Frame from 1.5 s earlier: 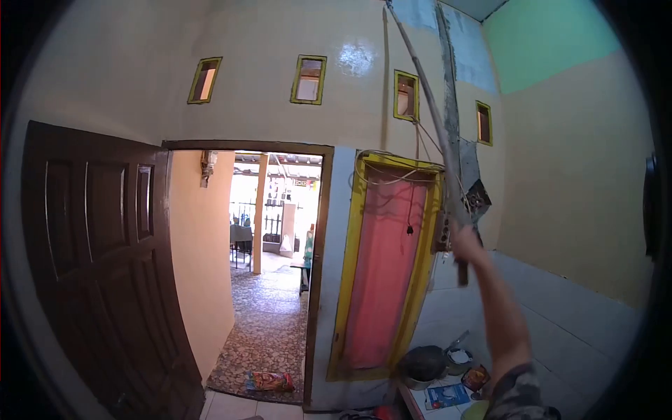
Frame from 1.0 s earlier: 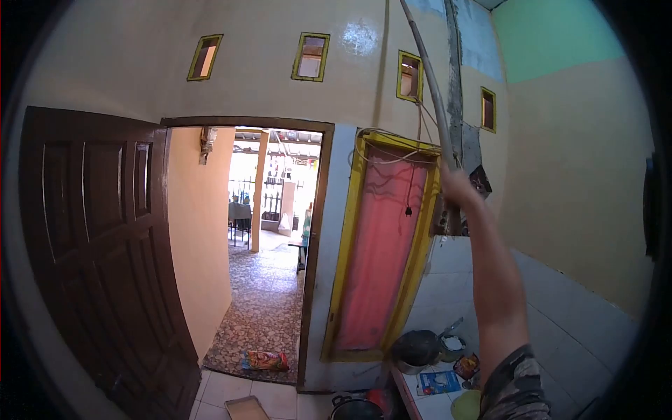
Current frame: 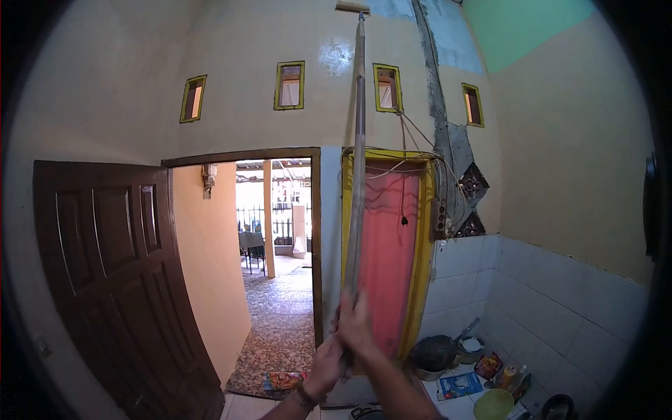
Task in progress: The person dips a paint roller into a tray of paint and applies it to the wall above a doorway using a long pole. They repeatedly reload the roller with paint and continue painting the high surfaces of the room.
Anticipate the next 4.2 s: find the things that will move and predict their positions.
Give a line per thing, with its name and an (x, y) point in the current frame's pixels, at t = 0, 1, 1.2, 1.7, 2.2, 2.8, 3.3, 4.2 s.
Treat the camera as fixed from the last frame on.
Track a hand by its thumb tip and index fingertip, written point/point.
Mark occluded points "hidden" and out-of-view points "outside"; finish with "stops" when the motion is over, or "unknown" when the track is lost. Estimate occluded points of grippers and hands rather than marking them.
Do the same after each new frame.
paint roller on a long pole: (359, 168) (415, 65) (412, 57) (416, 67) (420, 77) (423, 86) (435, 76) (447, 75)
left hand: (338, 334)/(350, 344) (445, 129)/(449, 136) (441, 123)/(440, 130) (447, 138)/(445, 147) (453, 169)/(450, 175) (450, 171)/(445, 186) (458, 138)/(456, 151) (478, 133)/(484, 143)
right hand: (342, 292)/(349, 284) (416, 83)/(415, 87) (414, 82)/(413, 84) (415, 92)/(416, 96) (427, 114)/(429, 121) (427, 119)/(427, 134) (438, 95)/(435, 108) (444, 90)/(443, 90)

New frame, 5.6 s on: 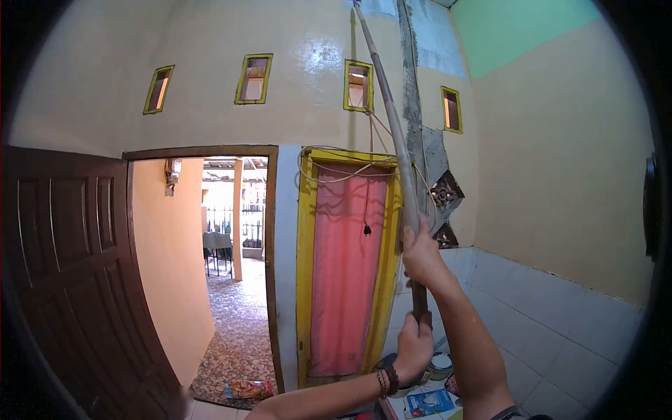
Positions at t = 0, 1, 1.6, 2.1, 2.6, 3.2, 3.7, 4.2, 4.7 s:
paint roller on a long pole: (402, 157) (392, 57) (395, 76) (409, 98) (404, 125) (410, 169) (399, 213) (395, 193) (431, 172)
left hand: (427, 310)/(427, 315) (420, 127)/(422, 141) (419, 152)/(424, 161) (437, 181)/(441, 188) (430, 250)/(432, 258) (436, 334)/(435, 338) (409, 402)/(405, 399) (411, 406)/(405, 398) (470, 372)/(466, 363)
right hand: (407, 224)/(422, 209) (393, 80)/(394, 91) (391, 109)/(398, 110) (411, 136)/(415, 130) (410, 178)/(424, 174) (418, 255)/(430, 252) (400, 335)/(418, 323) (400, 335)/(415, 326) (460, 321)/(459, 317)

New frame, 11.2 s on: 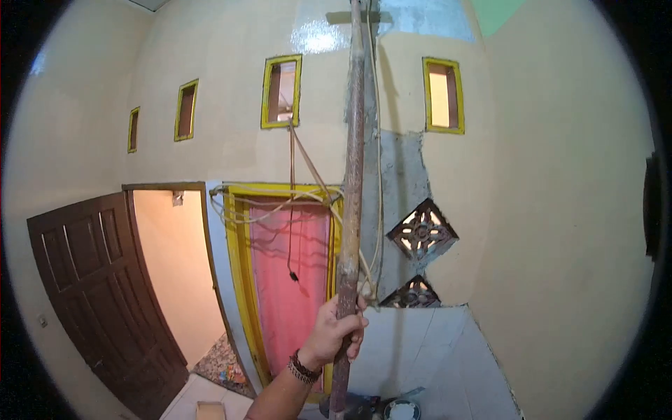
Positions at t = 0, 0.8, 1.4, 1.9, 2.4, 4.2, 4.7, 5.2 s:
paint roller on a long pole: (354, 184) (331, 406) outside outside outside hidden hidden (285, 47)
left hand: (366, 318)/(362, 304) outside outside outside outside unknown
right hand: outside/(337, 418) outside (312, 304)/(319, 295) (305, 349)/(306, 344) (276, 373)/(277, 367) unknown

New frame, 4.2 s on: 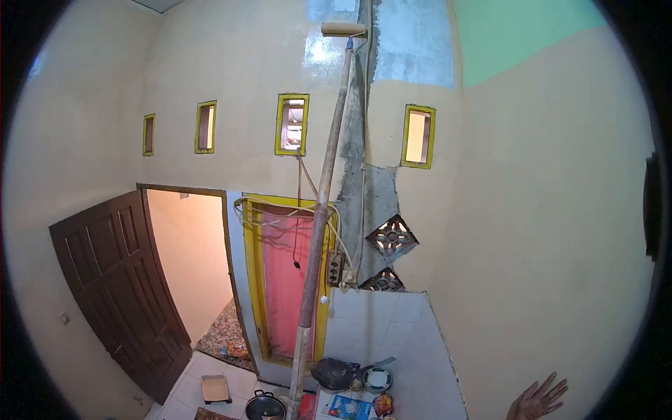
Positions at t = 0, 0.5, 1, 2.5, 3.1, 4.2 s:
paint roller on a long pole: hidden hidden (325, 196) (340, 104) (310, 82) (314, 104)

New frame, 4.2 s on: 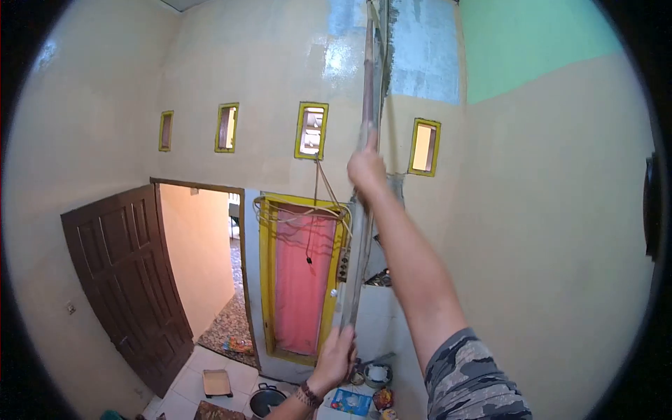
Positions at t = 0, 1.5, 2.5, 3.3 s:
paint roller on a long pole: (368, 128) (345, 120) (314, 113) (312, 114)
left hand: (346, 330)/(352, 342) (345, 311)/(349, 326) (292, 293)/(298, 308) (294, 286)/(296, 301)
right hand: (359, 158)/(378, 133) (344, 145)/(362, 128) (311, 133)/(334, 109) (313, 129)/(331, 108)

